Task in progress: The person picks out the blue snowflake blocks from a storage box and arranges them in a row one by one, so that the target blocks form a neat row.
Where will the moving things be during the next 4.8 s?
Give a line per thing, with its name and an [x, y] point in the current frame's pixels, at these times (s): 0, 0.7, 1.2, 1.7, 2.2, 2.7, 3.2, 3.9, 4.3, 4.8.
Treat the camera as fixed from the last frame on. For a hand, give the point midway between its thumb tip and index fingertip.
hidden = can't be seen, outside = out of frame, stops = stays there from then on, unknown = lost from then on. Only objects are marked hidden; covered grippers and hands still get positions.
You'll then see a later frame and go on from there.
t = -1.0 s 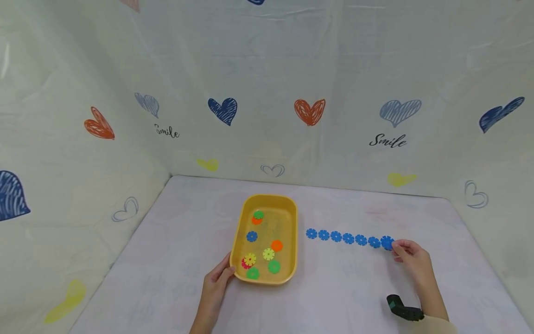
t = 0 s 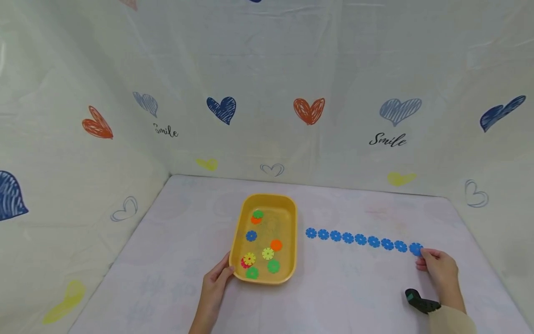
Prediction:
right hand: [427, 254] [425, 255] [427, 253] [397, 235] [316, 231] [266, 240] [249, 239] stops

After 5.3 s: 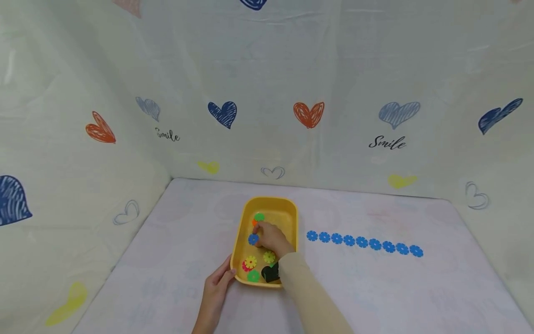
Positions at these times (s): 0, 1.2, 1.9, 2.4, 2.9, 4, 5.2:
blue snowflake block: [254, 239] [261, 232] [255, 242] [255, 242] [259, 241] [323, 232] [428, 250]
right hand: [251, 243] [258, 234] [253, 244] [250, 245] [255, 243] [322, 231] [438, 251]

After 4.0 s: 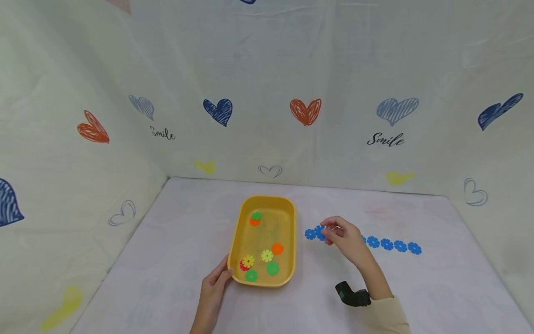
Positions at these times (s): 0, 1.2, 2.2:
blue snowflake block: [320, 231] [426, 248] [431, 251]
right hand: [320, 230] [436, 248] [440, 255]

